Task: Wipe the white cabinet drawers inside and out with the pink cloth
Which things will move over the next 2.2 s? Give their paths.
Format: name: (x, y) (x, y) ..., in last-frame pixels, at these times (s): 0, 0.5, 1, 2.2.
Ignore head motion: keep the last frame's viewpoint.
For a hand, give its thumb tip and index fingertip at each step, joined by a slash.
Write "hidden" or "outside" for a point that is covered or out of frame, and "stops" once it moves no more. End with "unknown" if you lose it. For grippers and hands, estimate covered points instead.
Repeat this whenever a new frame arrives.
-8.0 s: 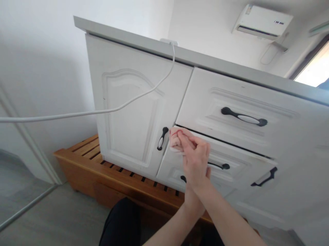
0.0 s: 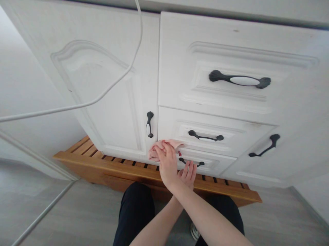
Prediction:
pink cloth: (164, 148) (179, 152) (250, 186) (262, 231)
white drawer with black handle: (193, 161) (193, 161) (194, 161) (200, 177)
right hand: (160, 155)/(156, 147) (178, 159)/(172, 149) (249, 191)/(256, 178) (267, 235)/(264, 230)

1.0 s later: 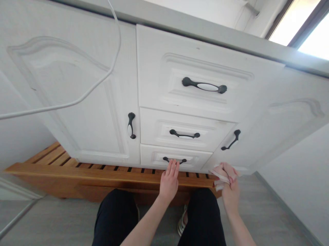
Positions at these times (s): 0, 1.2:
pink cloth: (223, 176) (229, 210)
white drawer with black handle: (175, 159) (179, 171)
left hand: (173, 178)/(178, 162) (174, 209)/(180, 190)
right hand: (222, 180)/(226, 168) (232, 212)/(231, 209)

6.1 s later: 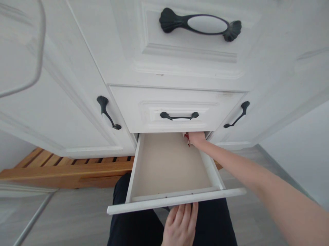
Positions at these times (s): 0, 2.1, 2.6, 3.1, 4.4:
pink cloth: (187, 139) (148, 141) (163, 165) hidden (182, 137)
right hand: (187, 135)/(187, 131) (147, 144)/(146, 144) (160, 162)/(157, 162) unknown

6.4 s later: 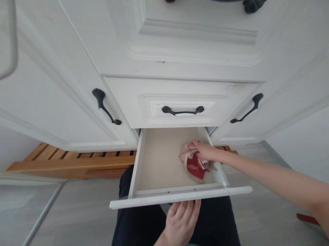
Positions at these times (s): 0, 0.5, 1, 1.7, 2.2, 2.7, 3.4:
pink cloth: (193, 161) (180, 161) (178, 166) (138, 185) (143, 182) (199, 177) (118, 187)
right hand: (197, 155)/(190, 148) (178, 179)/(180, 154) (180, 165)/(178, 162) (146, 190)/(143, 191) (146, 188)/(144, 188) (206, 182)/(203, 183) (126, 188)/(121, 197)

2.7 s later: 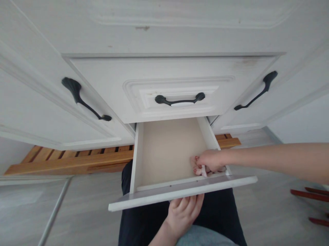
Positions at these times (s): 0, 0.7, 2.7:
pink cloth: (201, 167) (114, 189) (267, 162)
white drawer with black handle: (176, 165) (181, 161) (173, 164)
right hand: (208, 172)/(205, 173) (123, 189)/(117, 199) (262, 159)/(251, 149)

